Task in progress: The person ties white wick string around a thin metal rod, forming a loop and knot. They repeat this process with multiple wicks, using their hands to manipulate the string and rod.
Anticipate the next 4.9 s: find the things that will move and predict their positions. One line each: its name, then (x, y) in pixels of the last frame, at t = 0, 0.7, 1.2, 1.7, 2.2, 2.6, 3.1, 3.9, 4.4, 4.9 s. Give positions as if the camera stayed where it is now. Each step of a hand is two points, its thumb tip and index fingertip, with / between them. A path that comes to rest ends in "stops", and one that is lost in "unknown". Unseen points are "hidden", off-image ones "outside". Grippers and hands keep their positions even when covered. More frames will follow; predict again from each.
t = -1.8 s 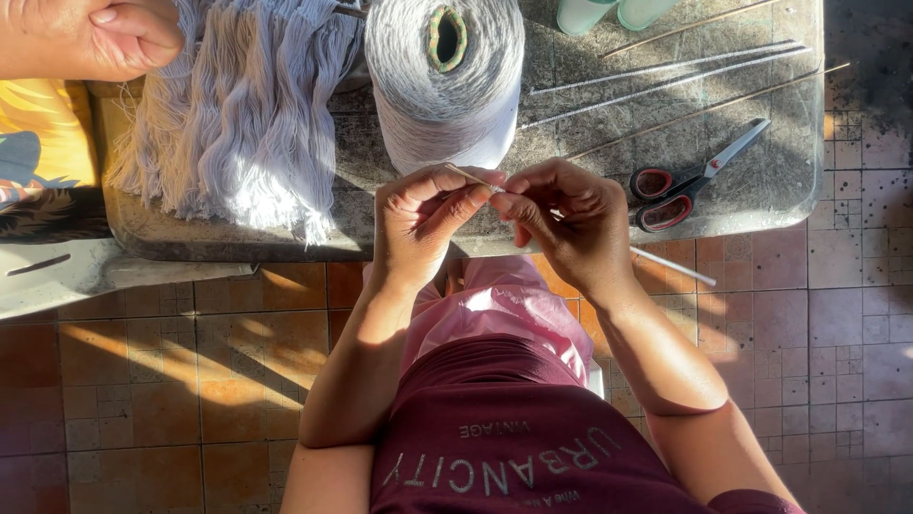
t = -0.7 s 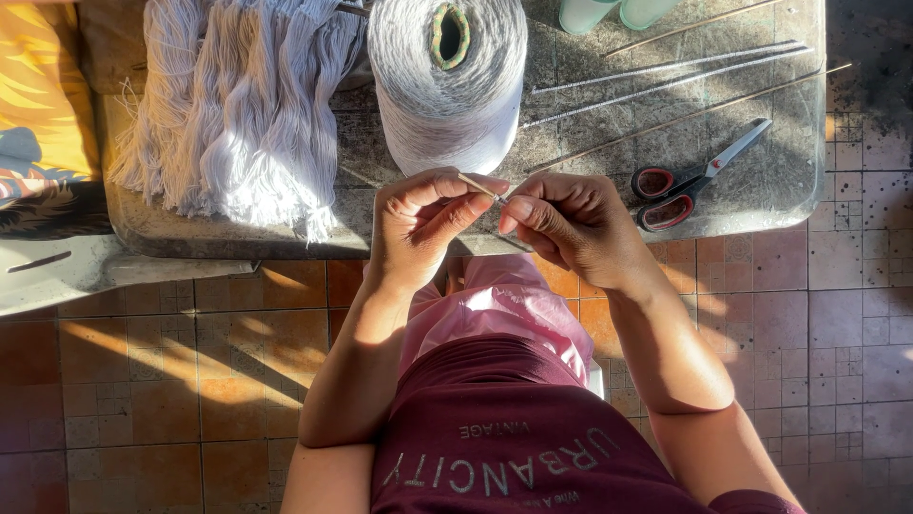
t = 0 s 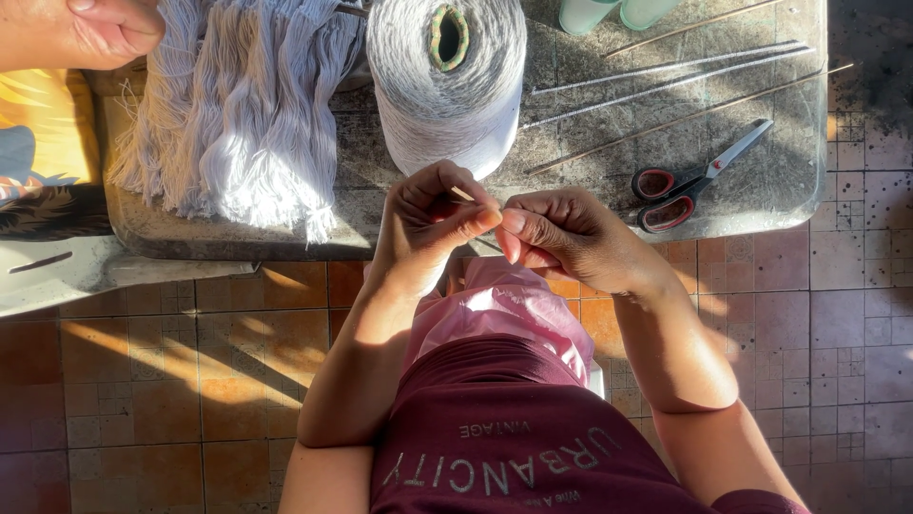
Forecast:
thin rod wrapped in white string: (568, 261) (577, 271) (583, 228) (701, 205) (708, 185) (673, 156) (649, 173) (669, 183) (659, 181) (652, 192)
white wick string strand: (501, 207) (500, 214) (494, 189) (510, 220) (528, 223) (516, 216) (484, 187) (504, 217) (481, 198) (492, 219)
left hand: (503, 217)/(493, 197) (497, 217)/(499, 190) (485, 193)/(477, 184) (505, 229)/(493, 223) (511, 234)/(510, 242) (496, 231)/(497, 240) (478, 194)/(478, 201) (489, 229)/(484, 235) (476, 202)/(475, 207) (476, 227)/(473, 239)
right hand: (501, 214)/(513, 262) (514, 221)/(523, 267) (500, 197)/(510, 187) (554, 220)/(523, 207) (541, 200)/(529, 206) (524, 194)/(513, 197) (513, 210)/(500, 215) (511, 207)/(508, 213) (503, 216)/(495, 220) (503, 212)/(499, 218)

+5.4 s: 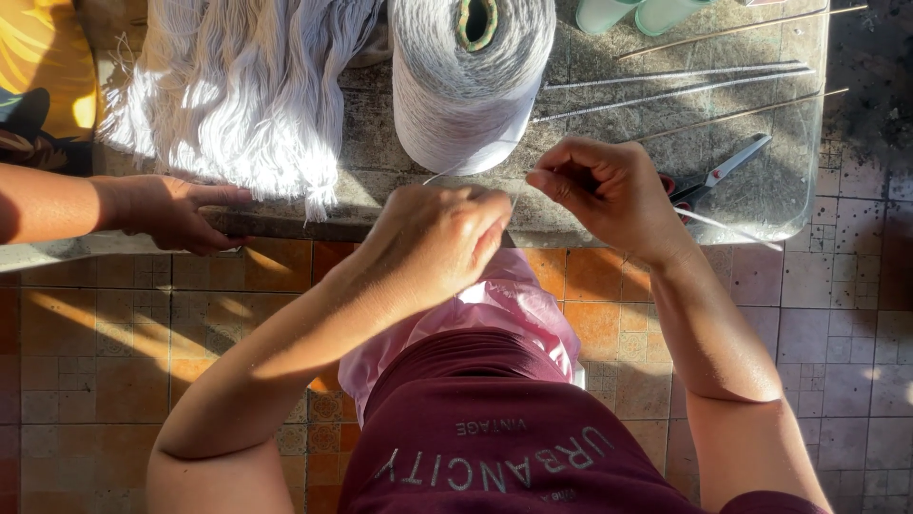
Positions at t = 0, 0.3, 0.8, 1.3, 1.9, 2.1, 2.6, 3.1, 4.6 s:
thin rod wrapped in white string: (653, 203) (619, 217) (666, 200) (663, 202) (677, 183) (677, 175) (660, 187) (687, 193) (691, 202)
white wick string strand: (515, 200) (539, 206) (524, 202) (512, 201) (524, 181) (518, 197) (520, 177) (519, 188) (508, 224)
left hand: (502, 213)/(493, 227) (521, 231)/(525, 234) (504, 230)/(506, 250) (497, 213)/(494, 229) (502, 208)/(518, 214) (497, 216)/(508, 219) (509, 189)/(511, 189) (512, 171)/(511, 181) (502, 203)/(504, 206)
right hand: (531, 185)/(533, 195) (521, 182)/(522, 198) (517, 163)/(529, 168) (518, 201)/(530, 208) (553, 134)/(564, 146) (551, 131)/(551, 127) (548, 174)/(531, 167) (532, 214)/(538, 213) (511, 215)/(524, 230)

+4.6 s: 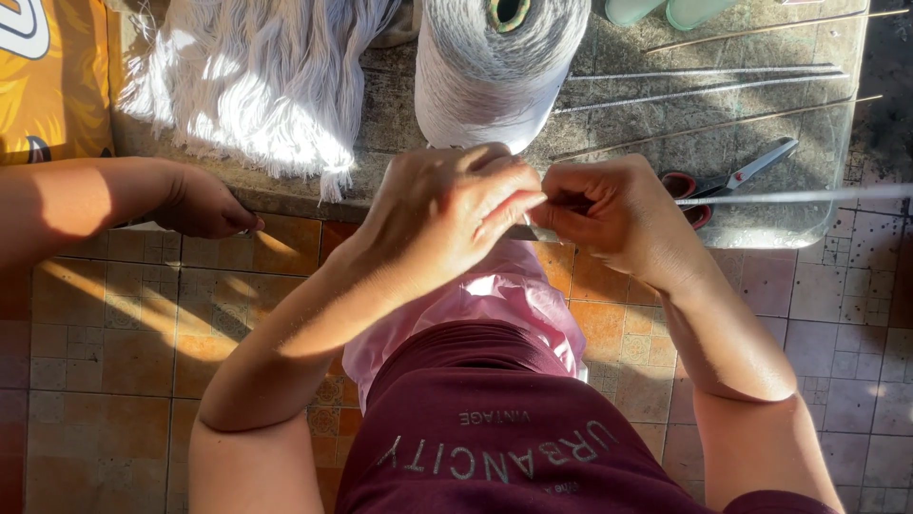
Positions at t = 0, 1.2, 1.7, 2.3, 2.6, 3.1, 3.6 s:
thin rod wrapped in white string: (720, 200) (623, 208) (593, 227) (609, 209) (612, 204) (613, 218) (594, 229)
white wick string strand: (531, 214) (524, 148) (517, 161) (511, 152) (514, 133) (504, 159) (540, 141)
left hand: (527, 191)/(529, 195) (507, 158)/(512, 161) (506, 171)/(514, 170) (522, 190)/(520, 193) (496, 159)/(492, 159) (469, 170)/(477, 187) (519, 148)/(534, 162)
right hand: (532, 206)/(544, 222) (540, 143)/(541, 146) (541, 126)/(532, 125) (515, 134)/(511, 133) (542, 121)/(541, 119) (565, 129)/(547, 123) (547, 144)/(542, 142)

